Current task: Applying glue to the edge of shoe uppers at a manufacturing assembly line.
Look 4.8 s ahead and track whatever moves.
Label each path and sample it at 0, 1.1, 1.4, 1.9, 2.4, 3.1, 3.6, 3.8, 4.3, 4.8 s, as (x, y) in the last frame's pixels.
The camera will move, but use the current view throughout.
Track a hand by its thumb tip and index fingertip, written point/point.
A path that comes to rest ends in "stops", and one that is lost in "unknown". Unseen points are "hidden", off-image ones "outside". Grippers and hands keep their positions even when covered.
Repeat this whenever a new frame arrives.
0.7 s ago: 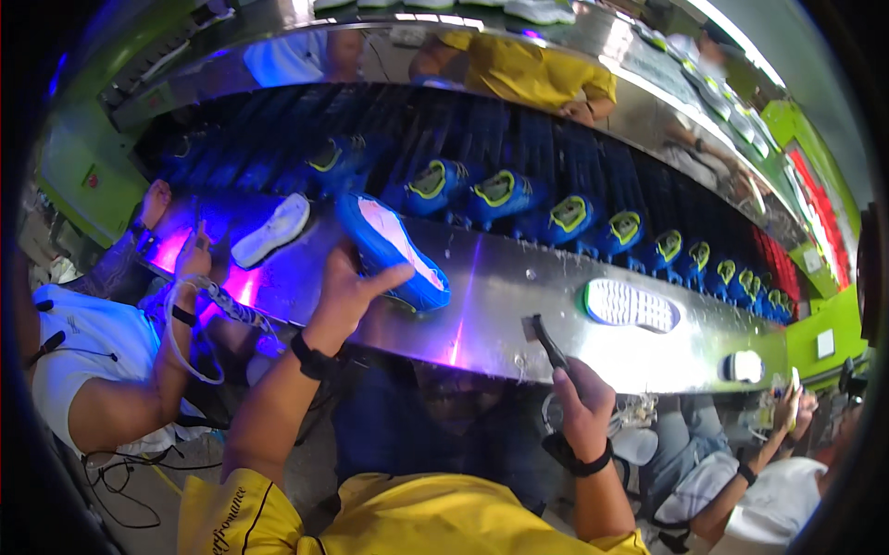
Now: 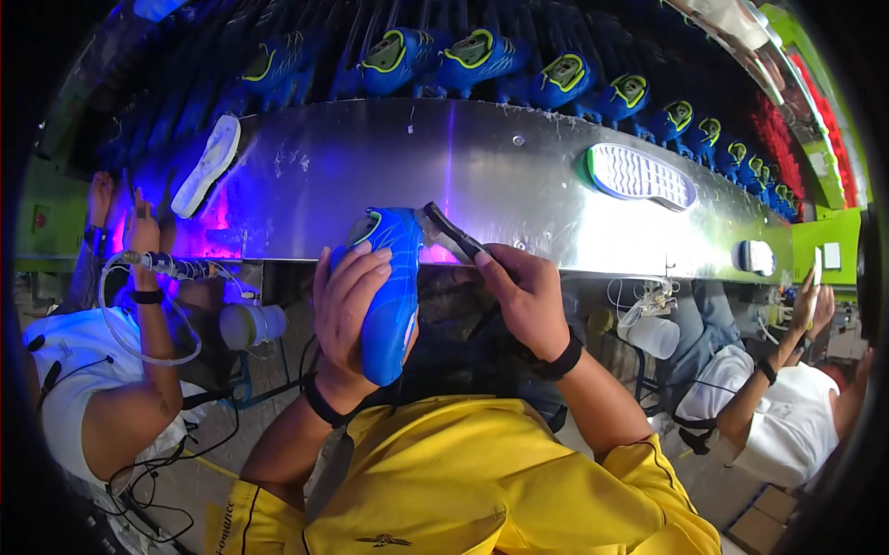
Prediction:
blue shoe upper: (389, 289) (458, 276) (480, 253) (429, 186) (401, 157) (403, 242) (405, 259) (397, 255) (378, 236) (393, 223)
black-handled glue brush: (458, 237) (519, 321) (543, 287) (498, 215) (469, 222) (466, 214) (489, 220) (479, 241) (490, 279) (509, 241)
left hand: (408, 305)/(386, 269) (442, 276)/(434, 216) (450, 256)/(449, 193) (425, 227)/(417, 154) (404, 218)/(389, 147) (400, 251)/(386, 179) (410, 281)/(392, 188) (400, 269)/(392, 188) (377, 230)/(375, 169) (365, 186)/(387, 192)
right hand: (481, 257)/(481, 256) (538, 344)/(535, 321) (569, 324)/(568, 296) (533, 245)/(527, 216) (488, 243)/(486, 224) (495, 246)/(490, 232) (516, 252)/(516, 233) (512, 270)/(510, 251) (524, 303)/(521, 282) (559, 267)/(557, 239)

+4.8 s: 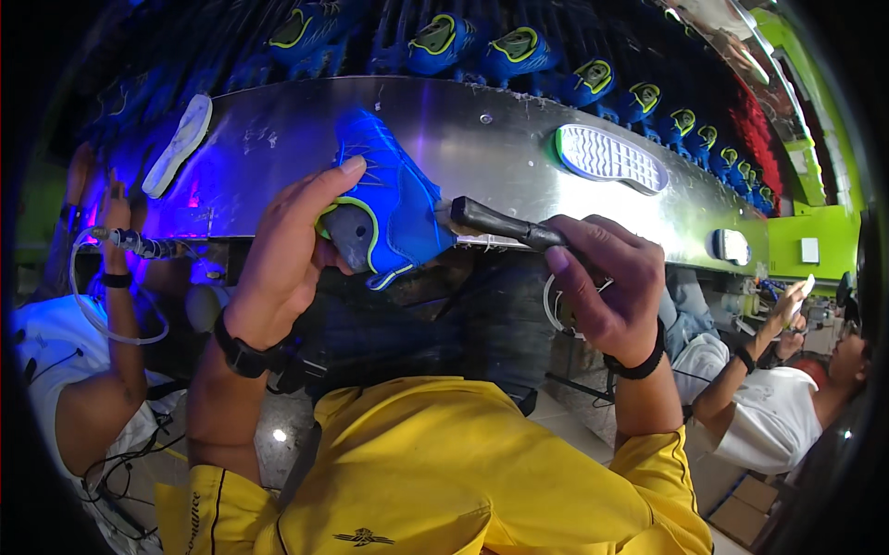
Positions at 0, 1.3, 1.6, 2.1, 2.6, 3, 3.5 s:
blue shoe upper: (385, 201) (420, 201) (416, 202) (429, 195) (420, 13) (433, 18) (531, 18)
black-handled glue brush: (503, 226) (505, 187) (512, 205) (482, 220) (555, 194) (594, 187) (587, 165)
left hand: (351, 162)/(373, 169) (375, 212)/(423, 250) (365, 206)/(423, 236) (385, 193)/(416, 171) (420, 27)/outside (412, 31)/outside (530, 353)/(587, 294)
right hand: (554, 256)/(553, 227) (540, 207)/(536, 180) (539, 219)/(536, 197) (522, 229)/(523, 216) (566, 218)/(563, 214) (588, 223)/(604, 196) (583, 194)/(601, 174)

